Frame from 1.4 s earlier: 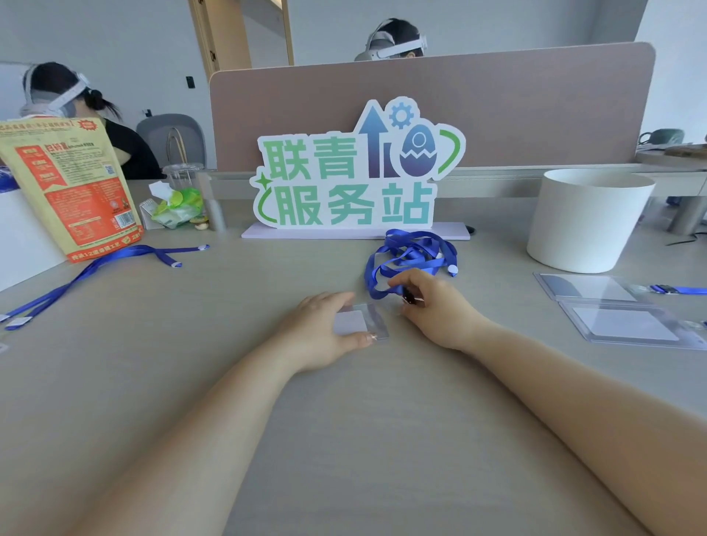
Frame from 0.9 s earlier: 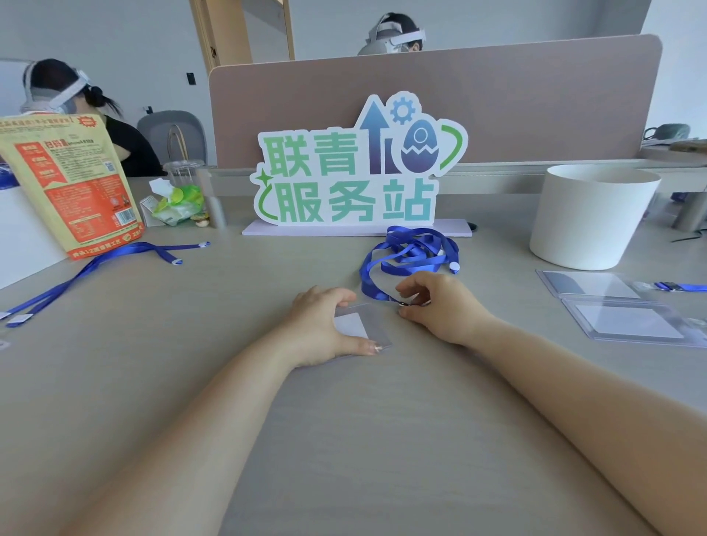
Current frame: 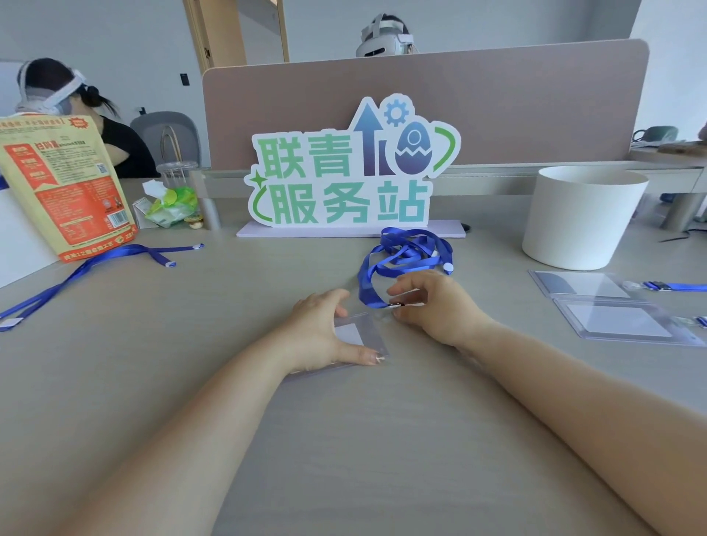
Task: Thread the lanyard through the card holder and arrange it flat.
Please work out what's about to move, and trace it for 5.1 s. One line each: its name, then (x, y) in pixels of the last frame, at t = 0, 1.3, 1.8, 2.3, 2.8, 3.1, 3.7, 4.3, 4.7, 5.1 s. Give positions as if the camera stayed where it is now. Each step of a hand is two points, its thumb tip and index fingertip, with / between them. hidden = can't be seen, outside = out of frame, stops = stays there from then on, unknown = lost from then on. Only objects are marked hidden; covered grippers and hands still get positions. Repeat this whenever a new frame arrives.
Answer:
clear card holder with white card: (350, 336) (342, 315) (340, 313) (336, 326) (335, 325) (334, 327) (304, 317) (308, 312) stops
blue lanyard: (384, 271) (393, 267) (394, 266) (396, 270) (395, 274) stops
left hand: (382, 358)/(350, 290) (377, 337)/(342, 258) (377, 333)/(343, 258) (359, 334)/(352, 323) (349, 327)/(360, 318) (352, 328)/(366, 311) (355, 326)/(379, 315) (356, 327)/(378, 309) stops
right hand: (395, 307)/(388, 293) (382, 309)/(390, 293) (385, 306)/(392, 289) (388, 306)/(395, 287) (393, 308)/(379, 310) (394, 310)/(381, 313) (395, 311)/(384, 312) (396, 314)/(380, 312) (409, 319)/(384, 316) (407, 320)/(383, 315)

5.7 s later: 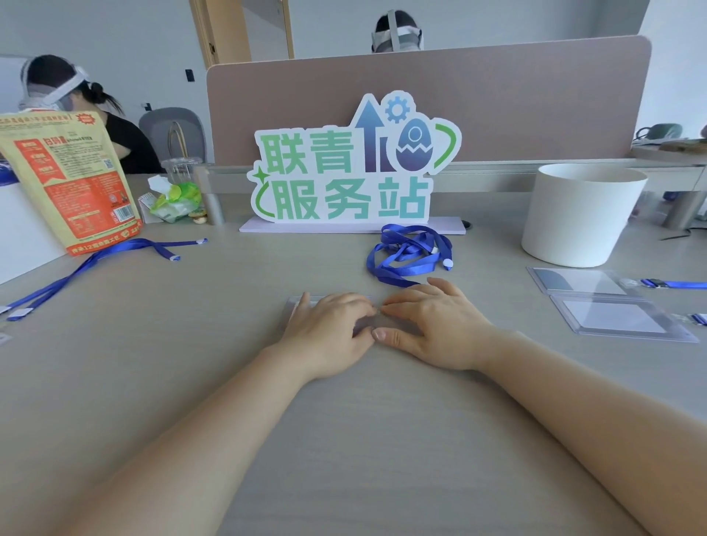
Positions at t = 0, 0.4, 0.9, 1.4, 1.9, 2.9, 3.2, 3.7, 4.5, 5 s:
clear card holder with white card: (313, 303) (278, 317) (279, 320) (230, 322) (244, 328) stops
blue lanyard: (398, 272) (407, 273) (416, 279) (402, 322) (437, 342) (485, 353) (481, 345) (489, 344) (481, 345) (490, 349)
left hand: (378, 322)/(378, 306) (354, 315)/(350, 320) (386, 333)/(385, 306) (351, 344)/(344, 306) (401, 367)/(400, 326) (469, 406)/(439, 333) (467, 402)/(439, 335) (469, 408)/(435, 328) (470, 410)/(435, 328) (467, 403)/(434, 329)
right hand: (378, 331)/(377, 312) (399, 314)/(386, 309) (396, 310)/(393, 309) (437, 317)/(431, 320) (485, 339)/(483, 338) (638, 388)/(657, 372) (678, 354)/(678, 353) outside (673, 351)/(670, 346) outside/(694, 324)

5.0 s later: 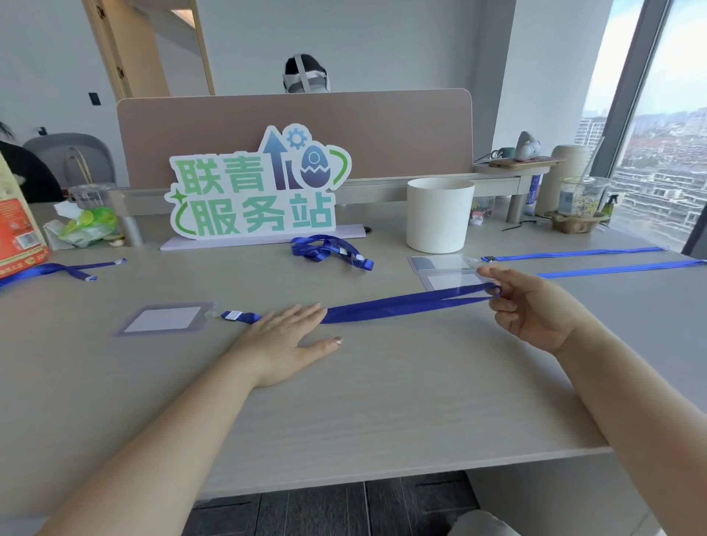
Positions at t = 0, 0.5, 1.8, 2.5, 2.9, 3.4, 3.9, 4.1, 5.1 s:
clear card holder with white card: (162, 319) (162, 319) (175, 321) (183, 321) stops
blue lanyard: (365, 311) (361, 318) (372, 309) (369, 318) (357, 317) (371, 317) (386, 319) (392, 321) (415, 320)
left hand: (338, 341)/(328, 304) (319, 325)/(303, 285) (269, 319)/(262, 301) (324, 338)/(322, 310) (341, 333)/(330, 299) (355, 341)/(343, 309) (357, 342)/(352, 315) (377, 326)/(363, 312) (428, 341)/(411, 306)
right hand: (482, 274)/(477, 273) (475, 297)/(471, 282) (506, 290)/(508, 292) (379, 314)/(374, 302) (360, 309)/(351, 306) (395, 302)/(377, 299) (513, 301)/(499, 300) (528, 300)/(516, 298) (517, 320)/(514, 323)

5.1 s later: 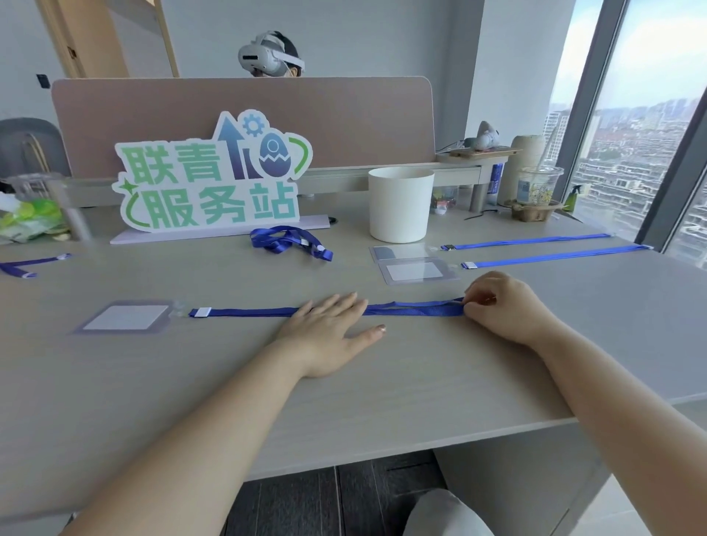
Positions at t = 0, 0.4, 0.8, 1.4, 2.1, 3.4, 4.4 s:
clear card holder with white card: (126, 317) (126, 317) (126, 317) (126, 317) (138, 317) (451, 306) (458, 296)
blue lanyard: (371, 309) (371, 310) (379, 311) (379, 311) (378, 309) (544, 287) (520, 279)
left hand: (379, 329)/(366, 295) (379, 329)/(367, 296) (382, 331)/(374, 299) (379, 328)/(372, 296) (178, 330)/(168, 311) (488, 319)/(454, 299) (501, 318)/(456, 291)
right hand: (468, 306)/(465, 309) (468, 303)/(468, 296) (420, 303)/(408, 278) (421, 324)/(423, 290) (292, 337)/(307, 300) (614, 298)/(590, 278) (603, 286)/(582, 265)

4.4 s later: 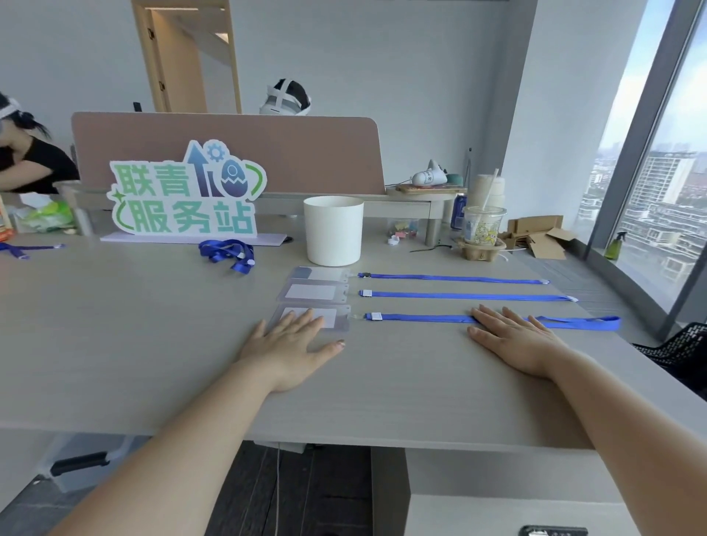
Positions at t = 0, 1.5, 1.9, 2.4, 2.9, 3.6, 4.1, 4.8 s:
blue lanyard: (13, 250) (13, 250) (13, 250) (13, 250) (13, 250) (147, 292) stops
left hand: (338, 342)/(322, 314) (307, 331)/(295, 288) (69, 340)/(58, 300) outside outside outside (46, 289)/(55, 290) (46, 283)/(42, 288)
right hand: (472, 329)/(471, 307) (470, 313)/(483, 285) (225, 313)/(230, 288) outside outside (51, 301)/(50, 293) (66, 290)/(63, 294) (59, 289)/(63, 297)

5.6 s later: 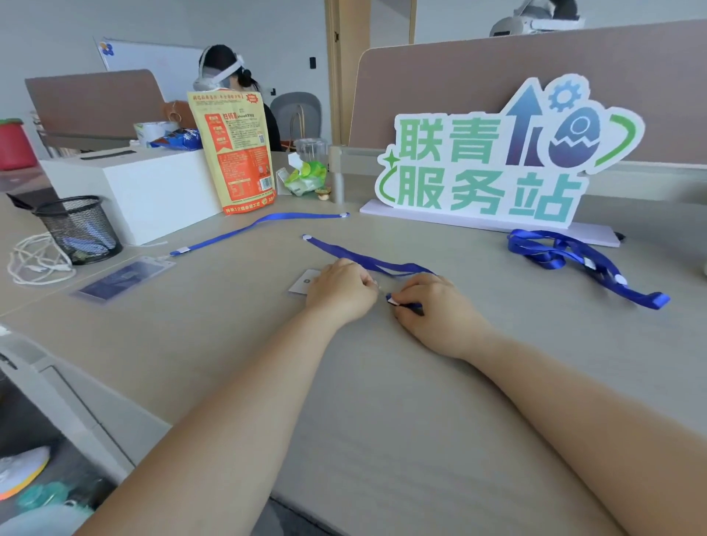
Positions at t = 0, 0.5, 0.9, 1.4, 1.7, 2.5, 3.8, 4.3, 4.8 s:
clear card holder with white card: (305, 283) (304, 281) (357, 292) (370, 289) (374, 269) (389, 267) (382, 291) (455, 282) (475, 285)
blue lanyard: (370, 263) (374, 267) (373, 266) (378, 267) (353, 259) (417, 296) (510, 255) (536, 304) (538, 318)
left hand: (370, 276)/(368, 292) (368, 271)/(363, 287) (394, 310)/(373, 277) (391, 298)/(379, 277) (389, 267)/(396, 270) (397, 259)/(408, 259) (407, 306)/(402, 280) (503, 306)/(506, 299) (512, 311)/(524, 298)
right hand: (399, 304)/(400, 312) (397, 303)/(391, 311) (408, 300)/(399, 296) (399, 299)/(399, 297) (410, 280)/(413, 286) (412, 264)/(417, 285) (526, 261)/(512, 266) (564, 305)/(571, 294) (549, 320)/(569, 316)

